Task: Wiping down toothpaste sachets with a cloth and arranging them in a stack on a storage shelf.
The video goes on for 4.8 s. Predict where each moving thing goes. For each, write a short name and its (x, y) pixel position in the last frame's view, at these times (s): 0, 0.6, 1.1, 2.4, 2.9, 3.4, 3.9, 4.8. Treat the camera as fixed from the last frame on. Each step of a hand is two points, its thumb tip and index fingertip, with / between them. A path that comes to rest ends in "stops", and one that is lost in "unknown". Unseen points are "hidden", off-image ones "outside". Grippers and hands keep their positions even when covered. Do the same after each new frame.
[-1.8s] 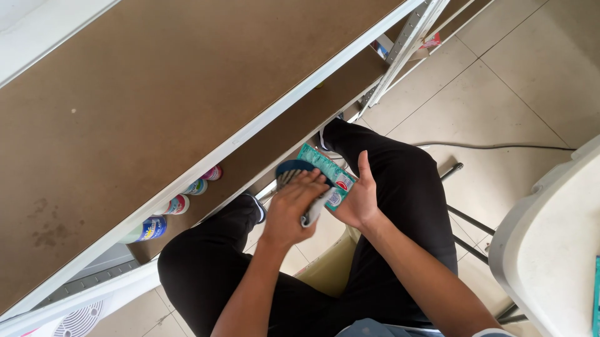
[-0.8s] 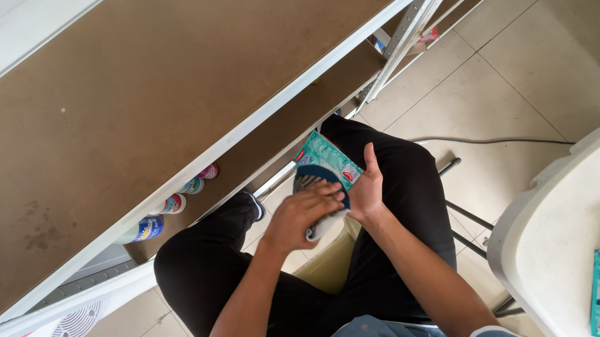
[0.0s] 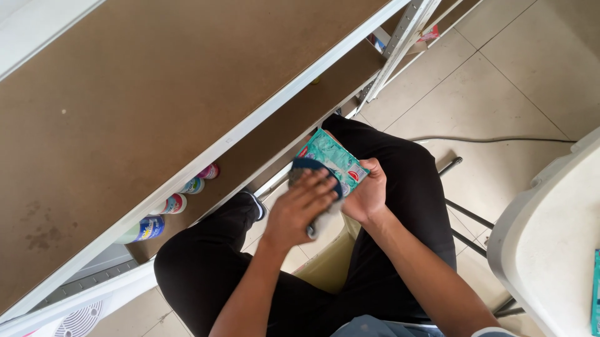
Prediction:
teal and red Colgate toothpaste sachet: (331, 164) (333, 166) (330, 166) (327, 166) (325, 165) (325, 163) (322, 163) (339, 180)
grey and navy striped cloth: (314, 187) (303, 179) (314, 187) (317, 188) (316, 188) (317, 189) (321, 193) (310, 174)
left hand: (323, 215)/(334, 193) (314, 197)/(320, 178) (324, 220)/(335, 192) (326, 214)/(335, 182) (326, 218)/(340, 187) (331, 224)/(342, 194) (334, 226)/(344, 191) (325, 196)/(331, 159)
right hand: (363, 161)/(324, 152) (365, 165)/(328, 137) (365, 168)/(328, 138) (355, 171)/(320, 161) (353, 169)/(318, 161) (352, 169)/(318, 167) (352, 164)/(322, 168) (367, 153)/(314, 153)

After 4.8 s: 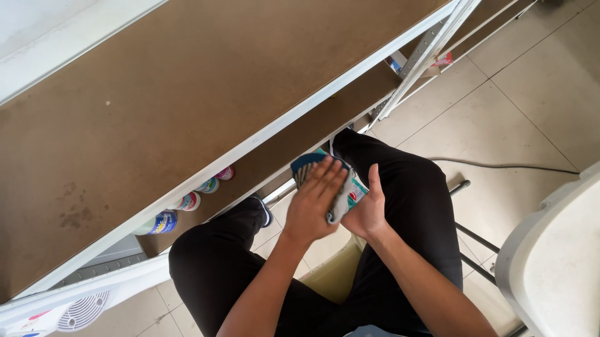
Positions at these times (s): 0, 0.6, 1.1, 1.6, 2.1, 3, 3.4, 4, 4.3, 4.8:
teal and red Colgate toothpaste sachet: (350, 189) (341, 192) (348, 191) (344, 191) (343, 177) (341, 180) (346, 171) (320, 159) (332, 206) (328, 195)
grey and navy striped cloth: (322, 183) (309, 175) (320, 183) (317, 180) (317, 183) (313, 179) (325, 191) (332, 191) (303, 177) (287, 184)
left hand: (336, 204)/(344, 169) (328, 192)/(323, 155) (337, 202)/(333, 165) (333, 198)/(329, 160) (331, 199)/(331, 166) (332, 200)/(329, 163) (333, 210)/(344, 186) (358, 217)/(356, 171) (332, 175)/(326, 149) (298, 165)/(298, 163)
right hand: (378, 164)/(326, 163) (351, 187)/(323, 169) (351, 192)/(324, 172) (353, 190)/(327, 168) (371, 182)/(337, 154) (365, 183)/(332, 154) (378, 176)/(346, 140) (377, 170)/(330, 164) (345, 185)/(312, 183) (353, 191)/(320, 172)

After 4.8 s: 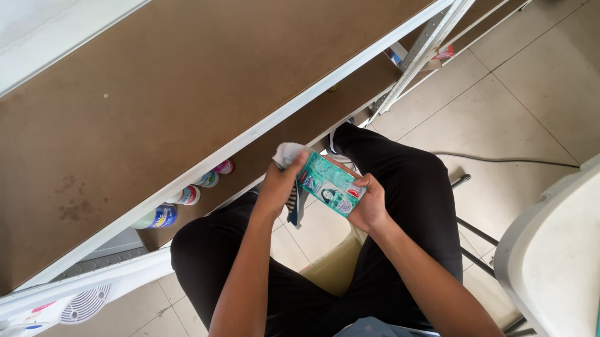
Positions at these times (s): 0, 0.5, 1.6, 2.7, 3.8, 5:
teal and red Colgate toothpaste sachet: (332, 184) (328, 163) (339, 162) (351, 182) (351, 189) (346, 189)
grey and navy striped cloth: (291, 174) (313, 176) (342, 187) (334, 178) (327, 171) (322, 169)
left hand: (302, 154)/(302, 153) (328, 170)/(317, 163) (358, 203)/(354, 172) (351, 196)/(346, 165) (347, 190)/(336, 154) (334, 192)/(342, 157)
right hand: (358, 180)/(324, 162) (356, 163)/(341, 155) (366, 167)/(332, 157) (366, 164)/(327, 160) (364, 164)/(328, 162) (375, 157)/(327, 155)

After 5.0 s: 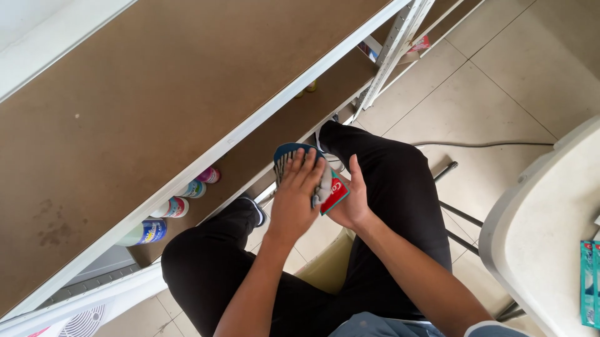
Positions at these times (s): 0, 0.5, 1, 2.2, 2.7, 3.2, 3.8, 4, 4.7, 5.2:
teal and red Colgate toothpaste sachet: (330, 189) (329, 186) (332, 175) (320, 156) (316, 148) (318, 153) (316, 148) (318, 152) (332, 164) (334, 163)
grey and navy striped cloth: (304, 171) (303, 168) (309, 176) (323, 185) (319, 179) (323, 184) (319, 180) (321, 185) (316, 184) (312, 181)
left hand: (318, 193)/(322, 158) (315, 190)/(314, 148) (319, 196)/(324, 163) (334, 205)/(342, 171) (335, 205)/(337, 164) (338, 210)/(351, 181) (332, 203)/(346, 176) (334, 207)/(348, 182) (325, 210)/(340, 189) (320, 205)/(334, 181)
right hand: (356, 155)/(309, 157) (357, 154)/(312, 153) (374, 148)/(316, 146) (365, 154)/(317, 160) (365, 156)/(315, 159) (368, 150)/(320, 154) (363, 151)/(315, 159) (366, 150)/(314, 157) (373, 146)/(322, 150) (360, 164)/(318, 151)

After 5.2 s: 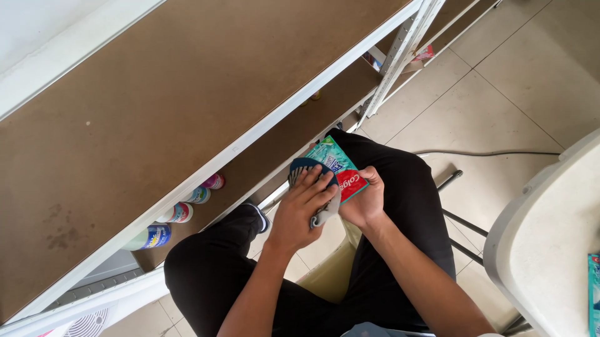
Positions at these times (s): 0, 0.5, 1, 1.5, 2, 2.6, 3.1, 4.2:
teal and red Colgate toothpaste sachet: (336, 169) (338, 170) (338, 171) (338, 171) (338, 175) (335, 176) (329, 185) (330, 188)
grey and navy striped cloth: (314, 187) (324, 200) (312, 187) (303, 181) (306, 186) (316, 193) (302, 183) (306, 183)
left hand: (321, 211)/(336, 187) (326, 229)/(345, 207) (315, 215)/(329, 189) (311, 202)/(322, 182) (314, 213)/(325, 187) (320, 213)/(331, 183) (317, 196)/(314, 166) (317, 199)/(316, 164)
right hand: (362, 170)/(320, 157) (367, 174)/(328, 159) (365, 172)/(329, 160) (365, 172)/(330, 159) (365, 176)/(328, 162) (364, 178)/(322, 159) (347, 184)/(312, 162) (344, 186)/(308, 169)

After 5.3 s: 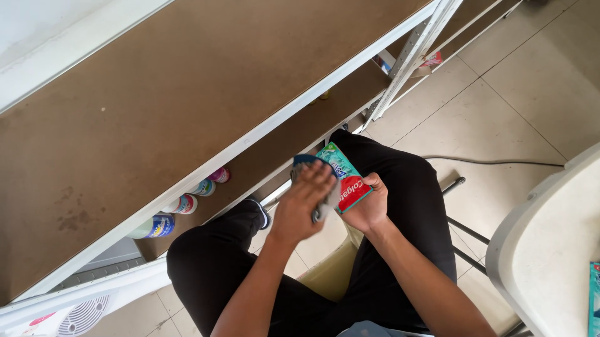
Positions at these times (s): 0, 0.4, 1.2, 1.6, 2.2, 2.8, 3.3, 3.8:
teal and red Colgate toothpaste sachet: (341, 177) (341, 174) (326, 162) (323, 206) (320, 186) (319, 191) (279, 197) (247, 183)
grey and navy striped cloth: (315, 183) (326, 201) (330, 194) (306, 181) (273, 207) (281, 205) (266, 200) (250, 229)
left hand: (321, 203)/(334, 176) (327, 228)/(344, 204) (339, 222)/(354, 181) (317, 176)/(314, 168) (297, 190)/(291, 190) (295, 186)/(288, 179) (265, 175)/(271, 167) (226, 192)/(241, 173)
right hand: (366, 178)/(328, 164) (370, 177)/(328, 164) (375, 168)/(324, 170) (352, 176)/(309, 185) (344, 176)/(329, 170) (333, 187)/(337, 174) (298, 207)/(302, 178) (254, 207)/(244, 172)

